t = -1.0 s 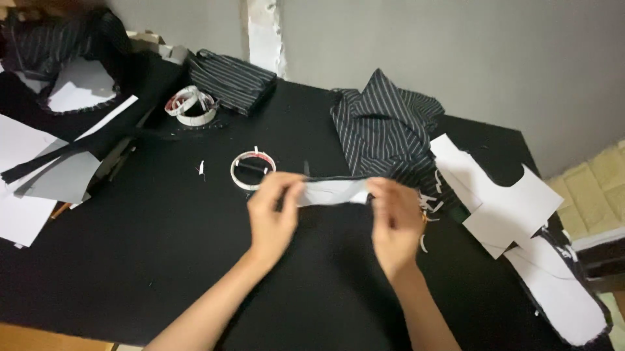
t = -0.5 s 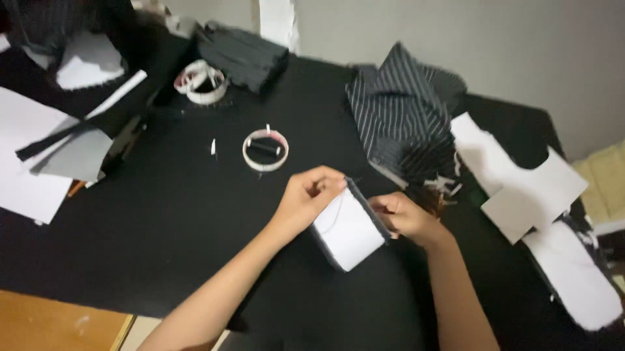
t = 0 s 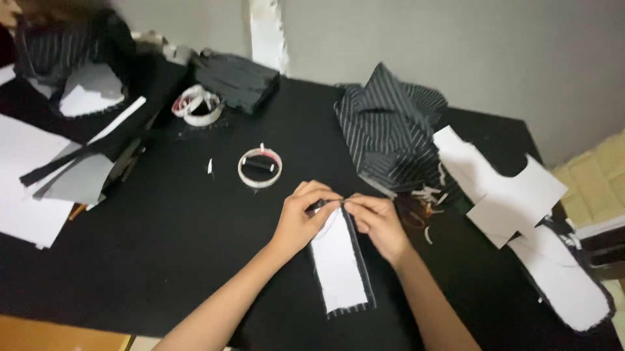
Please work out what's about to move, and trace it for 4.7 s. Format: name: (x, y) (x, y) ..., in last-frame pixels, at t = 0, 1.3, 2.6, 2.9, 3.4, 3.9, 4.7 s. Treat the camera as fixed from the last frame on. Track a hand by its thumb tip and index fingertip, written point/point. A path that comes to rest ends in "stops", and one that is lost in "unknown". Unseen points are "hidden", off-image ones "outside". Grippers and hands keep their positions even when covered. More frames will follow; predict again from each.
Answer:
striped fabric strip with white backing: (341, 259) (380, 246) (345, 249) (347, 248) (348, 257) (345, 268) (335, 237)
left hand: (341, 203)/(342, 198) (364, 257)/(368, 236) (332, 201)/(333, 197) (334, 203)/(336, 200) (341, 207)/(343, 208) (342, 215)/(342, 216) (324, 196)/(321, 197)
right hand: (346, 204)/(341, 201) (460, 176)/(454, 177) (356, 196)/(354, 190) (345, 201)/(343, 194) (348, 203)/(348, 200) (347, 210)/(346, 212) (339, 221)/(334, 226)

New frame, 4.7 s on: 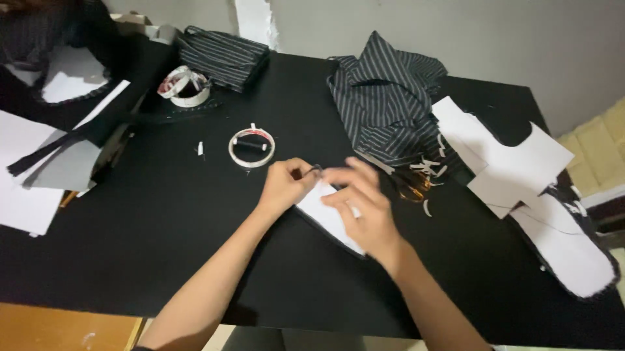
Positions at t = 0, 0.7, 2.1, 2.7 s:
scissors: (394, 174) (394, 174) (357, 175) (354, 173)
left hand: (317, 173)/(314, 175) (314, 179)/(316, 175) (307, 164)/(309, 151) (309, 165)/(308, 151)
right hand: (327, 196)/(322, 202) (249, 228)/(225, 214) (385, 185)/(390, 169) (382, 172)/(388, 170)

